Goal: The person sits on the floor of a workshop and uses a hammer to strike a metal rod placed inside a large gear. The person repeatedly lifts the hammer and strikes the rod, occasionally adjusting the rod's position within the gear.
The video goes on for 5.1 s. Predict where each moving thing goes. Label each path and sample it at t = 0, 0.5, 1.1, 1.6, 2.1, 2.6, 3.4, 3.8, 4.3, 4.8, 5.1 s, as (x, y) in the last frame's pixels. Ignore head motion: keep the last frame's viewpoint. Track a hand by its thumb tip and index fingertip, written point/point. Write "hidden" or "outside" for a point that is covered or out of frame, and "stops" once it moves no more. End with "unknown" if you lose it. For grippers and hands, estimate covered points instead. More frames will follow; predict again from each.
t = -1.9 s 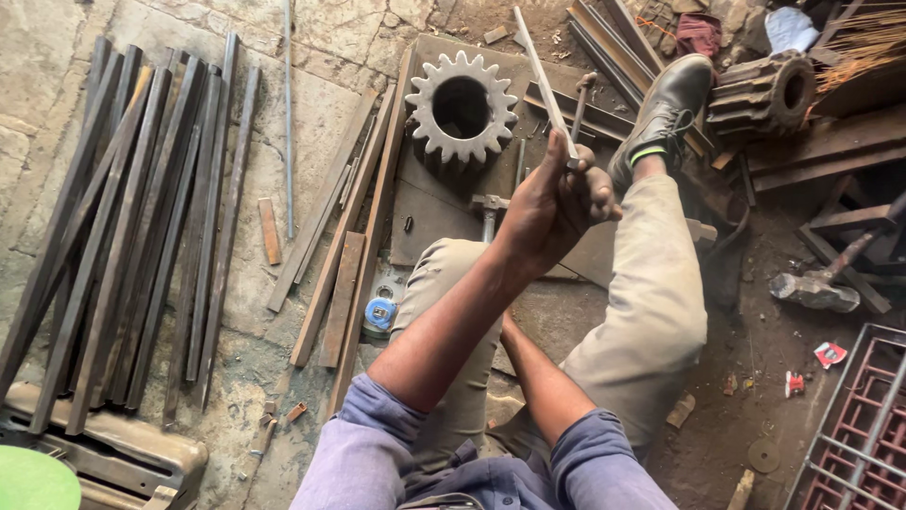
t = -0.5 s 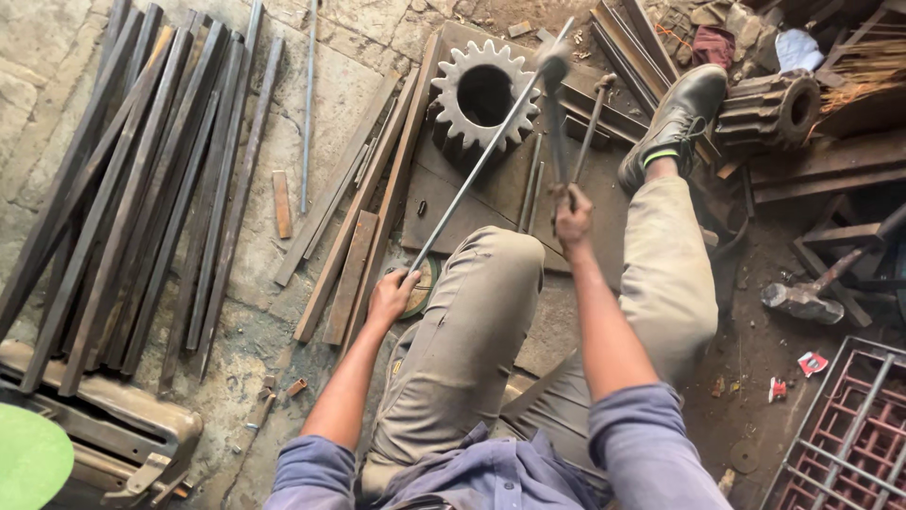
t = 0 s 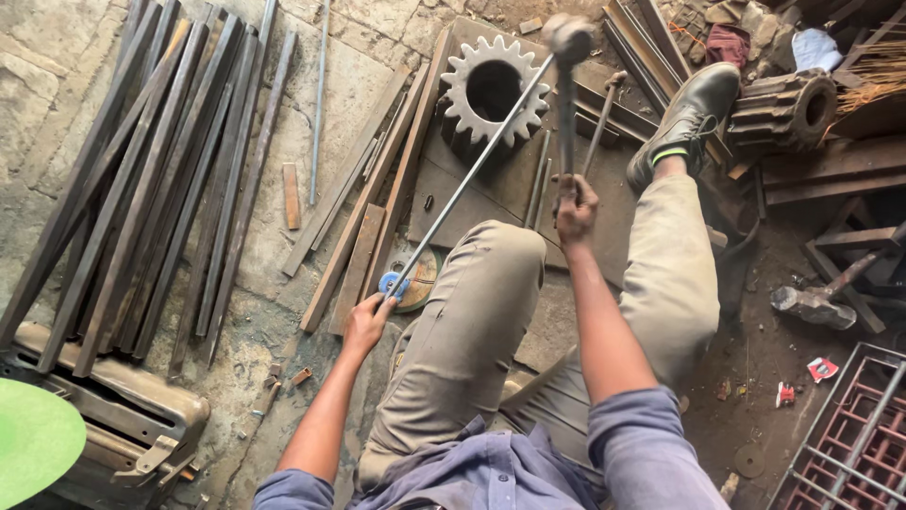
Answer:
small steel-handled hammer: (566, 113) (529, 168) (532, 148) (527, 157) (541, 212) (597, 129) (569, 130) (555, 166) (552, 151) (538, 133) (549, 189)
long thin metal rod: (469, 176) (483, 128) (607, 70) (628, 67) (582, 84) (534, 96) (488, 166) (493, 149) (613, 68) (636, 46) (581, 78)
left hand: (393, 300)/(387, 298) (413, 265)/(414, 258) (578, 142)/(615, 136) (598, 112)/(626, 139) (543, 117)/(565, 143) (484, 196)/(483, 210) (416, 296)/(415, 310) (425, 280)/(422, 294) (571, 144)/(596, 145) (603, 105)/(648, 86) (544, 121)/(570, 130)
right hand: (569, 181)/(554, 185) (538, 210)/(535, 234) (543, 228)/(540, 239) (547, 232)/(544, 228) (553, 220)/(541, 252) (589, 200)/(569, 221) (566, 186)/(556, 207) (555, 211)/(551, 239) (552, 220)/(549, 243) (543, 232)/(542, 237) (560, 215)/(548, 249)

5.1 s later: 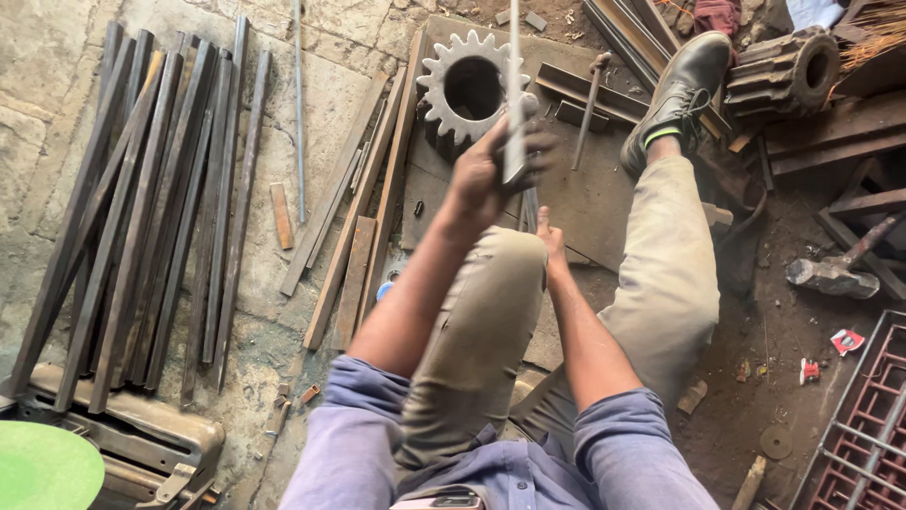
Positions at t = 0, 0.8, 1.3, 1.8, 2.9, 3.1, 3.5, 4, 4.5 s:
small steel-handled hammer: (529, 184) (513, 129) (514, 142) (585, 49) (496, 182) (495, 176) (493, 210) (485, 205) (513, 165)
long thin metal rod: (515, 85) (478, 120) (467, 150) (440, 196) (292, 58) stops
left hand: (505, 122)/(533, 128) (447, 235)/(451, 248) (414, 301)/(414, 319) (371, 343)/(369, 361) (333, 178)/(283, 159) (341, 152)/(303, 127) (420, 166)/(400, 131) (454, 237)/(445, 192) (296, 254)/(325, 260)
right hand: (544, 210)/(535, 245) (533, 180)/(538, 211) (534, 184)/(531, 214) (574, 120)/(554, 140) (496, 246)/(495, 242) (500, 245)/(498, 236) (483, 253)/(490, 234) (470, 243)/(472, 236) (519, 167)/(527, 157)

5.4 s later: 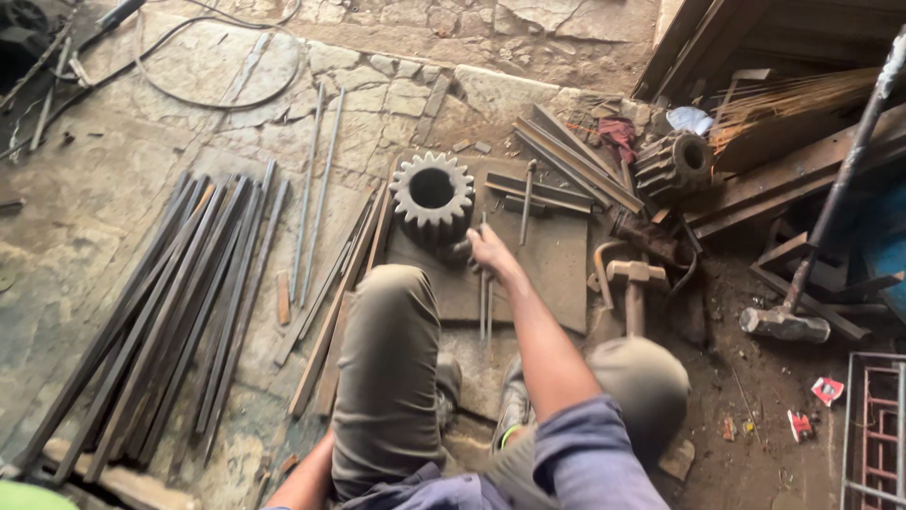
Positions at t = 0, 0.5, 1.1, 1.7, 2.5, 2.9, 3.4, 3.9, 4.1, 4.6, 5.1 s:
small steel-handled hammer: (469, 248) (456, 245) (457, 232) (461, 235) (526, 226) (513, 227) (516, 226) (519, 229) stops
short thin metal rod: (490, 300) (490, 300) (490, 300) (490, 300) (490, 300) (478, 263) (469, 254) (475, 250) (464, 239) (459, 209) (422, 202)
short thin metal rod: (483, 283) (483, 283) (483, 283) (483, 283) (483, 283) (483, 283) (466, 254) (481, 248) stops
left hand: (400, 370)/(403, 384) (418, 336)/(419, 340) (334, 302)/(333, 302) (380, 207)/(381, 204) (496, 346)/(474, 330) (496, 333)/(481, 326) (482, 303)/(473, 319) (485, 297)/(475, 313) (477, 283)/(470, 287) (477, 256)/(470, 266) (438, 255)/(442, 260)
right hand: (468, 231)/(471, 239) (465, 228)/(467, 237) (477, 207)/(477, 218) (488, 214)/(481, 222) (544, 204)/(543, 210) (529, 209)/(529, 214) stops

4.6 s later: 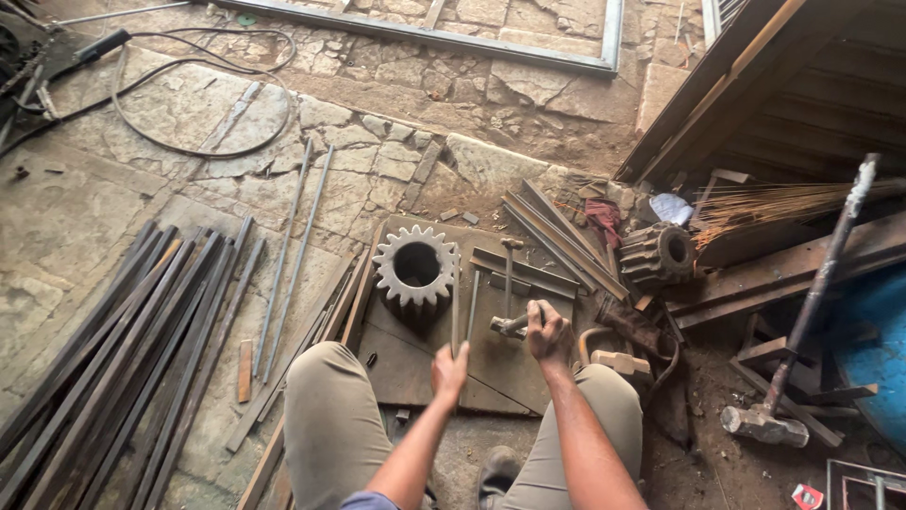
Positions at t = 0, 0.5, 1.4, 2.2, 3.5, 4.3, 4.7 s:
small steel-handled hammer: (515, 324) (518, 325) (513, 329) (522, 333) (528, 349) (490, 269) (488, 259)
short thin metal rod: (454, 309) (414, 296) (408, 301) (408, 295) (388, 237) (400, 259) (410, 236)
left hand: (466, 341)/(458, 349) (424, 335)/(428, 340) (418, 344)/(423, 350) (419, 345)/(428, 347) (421, 272)/(434, 276) (425, 328)/(428, 342) (430, 301)/(402, 327)
right hand: (535, 301)/(531, 308) (532, 301)/(529, 309) (528, 306)/(526, 312) (558, 304)/(531, 313) (532, 352)/(527, 333) (492, 351)/(513, 297) (496, 305)/(484, 314)

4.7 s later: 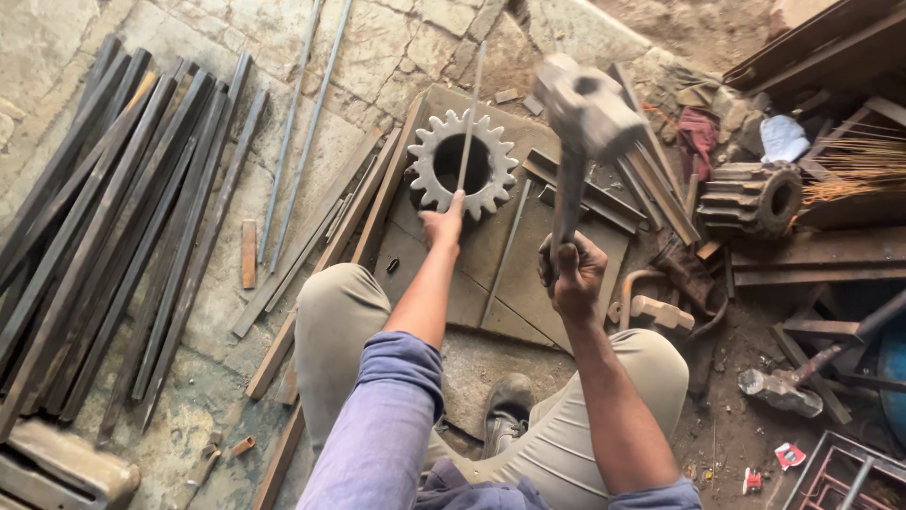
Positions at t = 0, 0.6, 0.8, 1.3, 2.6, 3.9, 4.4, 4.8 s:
small steel-handled hammer: (572, 184) (551, 151) (524, 179) (525, 161) (509, 240) (506, 220) stops
short thin metal rod: (470, 125) (466, 138) (468, 156) (451, 195) (472, 172) (484, 126) (450, 179) (463, 189)
left hand: (464, 192)/(424, 213) (455, 208)/(422, 216) (452, 220)/(445, 233) (446, 263)/(449, 282) (471, 201)/(498, 207) (491, 216)/(494, 205) (447, 232)/(452, 244) (465, 230)/(471, 250)
right hand: (570, 251)/(545, 250) (551, 211)/(540, 228) (524, 225)/(518, 236) (523, 216)/(520, 231) (505, 261)/(508, 287) (513, 251)/(515, 275) (510, 255)/(507, 288) (508, 253)/(503, 284)

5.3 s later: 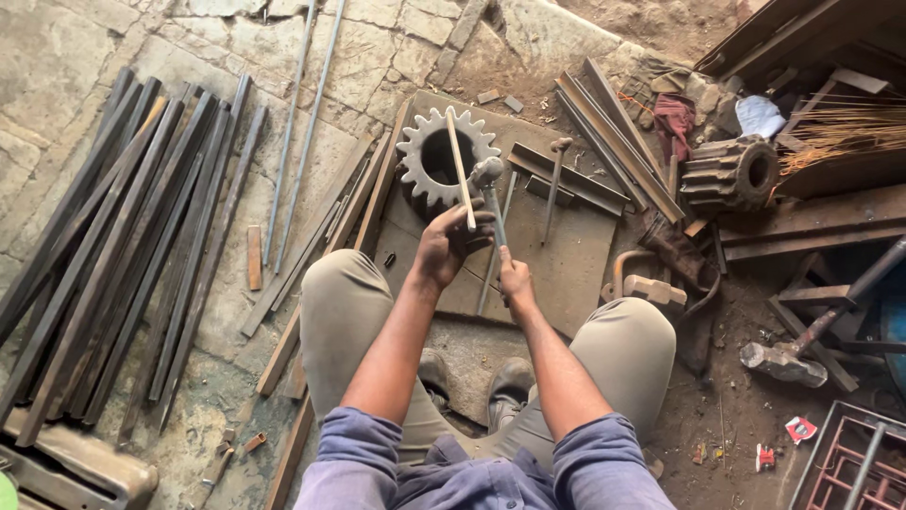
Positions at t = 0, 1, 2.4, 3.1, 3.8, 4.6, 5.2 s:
small steel-handled hammer: (495, 217) (500, 224) (498, 171) (505, 209) (506, 215) (506, 213) (533, 220)
short thin metal rod: (460, 167) (461, 143) (458, 189) (370, 149) (367, 98) stops
short thin metal rod: (493, 252) (493, 252) (493, 252) (493, 252) (493, 252) (505, 227) (482, 168)
left hand: (460, 207)/(480, 200) (460, 171)/(479, 174) (449, 240)/(459, 272) (366, 151)/(325, 153) (492, 291)/(480, 272) (496, 268)/(483, 263) (471, 224)/(467, 221)
right hand: (505, 245)/(502, 276) (506, 244)/(503, 276) (496, 212)/(506, 230) (495, 254)/(506, 271) (496, 258)/(506, 270) (495, 258)/(503, 270) (514, 242)/(512, 268)

